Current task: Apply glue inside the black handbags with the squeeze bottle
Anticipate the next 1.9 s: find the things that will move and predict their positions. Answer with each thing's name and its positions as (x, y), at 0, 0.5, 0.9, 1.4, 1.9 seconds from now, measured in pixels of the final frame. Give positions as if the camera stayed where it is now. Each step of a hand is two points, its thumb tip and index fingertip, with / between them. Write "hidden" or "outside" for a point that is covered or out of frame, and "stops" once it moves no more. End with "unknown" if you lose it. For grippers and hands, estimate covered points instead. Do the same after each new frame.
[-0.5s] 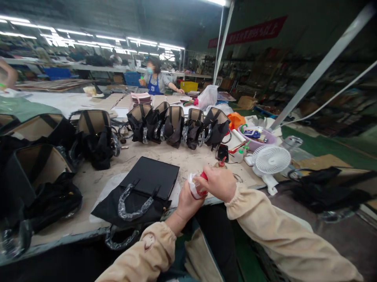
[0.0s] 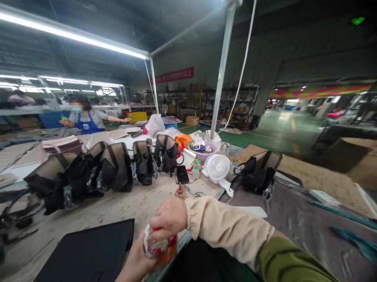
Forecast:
large plastic glue bottle with red label: (161, 244) (161, 239) (155, 233) (152, 219) (153, 221)
red screw cap: hidden hidden hidden (198, 201) (194, 208)
right hand: (146, 244)/(158, 226) (144, 236)/(161, 221) (151, 220)/(152, 215) (194, 203)/(195, 199) (192, 212)/(193, 202)

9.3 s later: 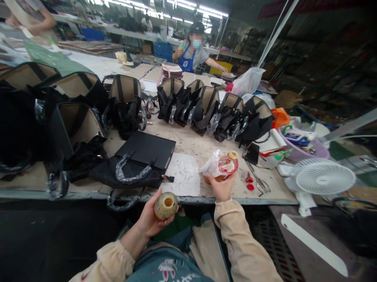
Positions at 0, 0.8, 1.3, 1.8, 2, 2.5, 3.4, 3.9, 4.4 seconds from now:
large plastic glue bottle with red label: (221, 166) (223, 179) (226, 192) (227, 195) (226, 194) (226, 191) (233, 188) (234, 190) (234, 191)
small amber squeeze bottle: (166, 206) (168, 203) (174, 212) (176, 214) (177, 215) (176, 213) (179, 212) stops
left hand: (164, 190)/(175, 200) (162, 188)/(175, 199) (166, 194)/(182, 205) (168, 197)/(184, 207) (168, 196)/(184, 208) (167, 196)/(182, 209) (171, 195)/(184, 207) (171, 195)/(185, 209) (171, 196)/(184, 211)

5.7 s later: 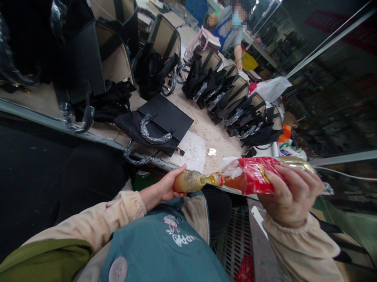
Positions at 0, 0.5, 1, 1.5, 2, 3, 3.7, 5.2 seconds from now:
large plastic glue bottle with red label: (257, 175) (256, 176) (256, 177) (255, 177) (255, 177) (255, 178) (253, 180) (251, 180)
right hand: (259, 180)/(267, 173) (259, 180)/(265, 174) (257, 180)/(266, 174) (259, 180)/(264, 174) (260, 182)/(265, 175) (255, 182)/(264, 176) (254, 183)/(264, 177) (252, 185)/(261, 178)

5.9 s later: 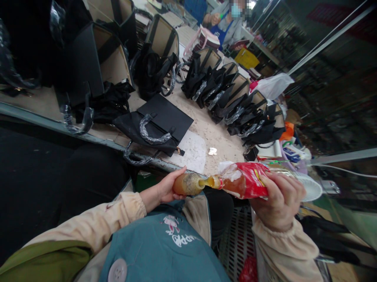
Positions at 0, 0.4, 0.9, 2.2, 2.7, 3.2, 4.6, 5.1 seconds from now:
large plastic glue bottle with red label: (250, 180) (248, 181) (246, 182) (244, 182) (243, 182) (242, 183) (236, 186) (231, 186)
right hand: (250, 184)/(261, 178) (249, 185)/(259, 179) (249, 185)/(258, 179) (246, 188)/(257, 179) (246, 188)/(256, 180) (244, 188)/(256, 180) (233, 190)/(250, 181) (228, 191)/(245, 180)

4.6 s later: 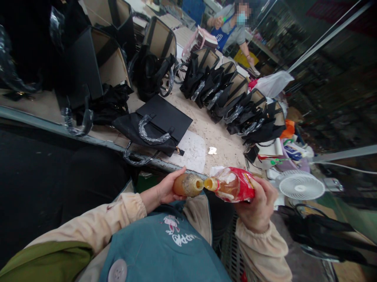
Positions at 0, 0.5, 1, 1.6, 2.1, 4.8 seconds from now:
large plastic glue bottle with red label: (236, 185) (231, 185) (227, 187) (228, 188) (227, 189) (248, 148)
small amber squeeze bottle: (188, 185) (188, 184) (187, 185) (187, 185) (186, 184) (198, 166)
left hand: (185, 168)/(195, 182) (184, 168)/(195, 182) (184, 168)/(194, 182) (184, 168)/(189, 178) (183, 168)/(188, 177) (199, 158)/(208, 165)
right hand: (233, 189)/(249, 180) (228, 190)/(245, 179) (223, 192)/(240, 180) (226, 193)/(242, 182) (226, 192)/(241, 182) (242, 178)/(248, 175)

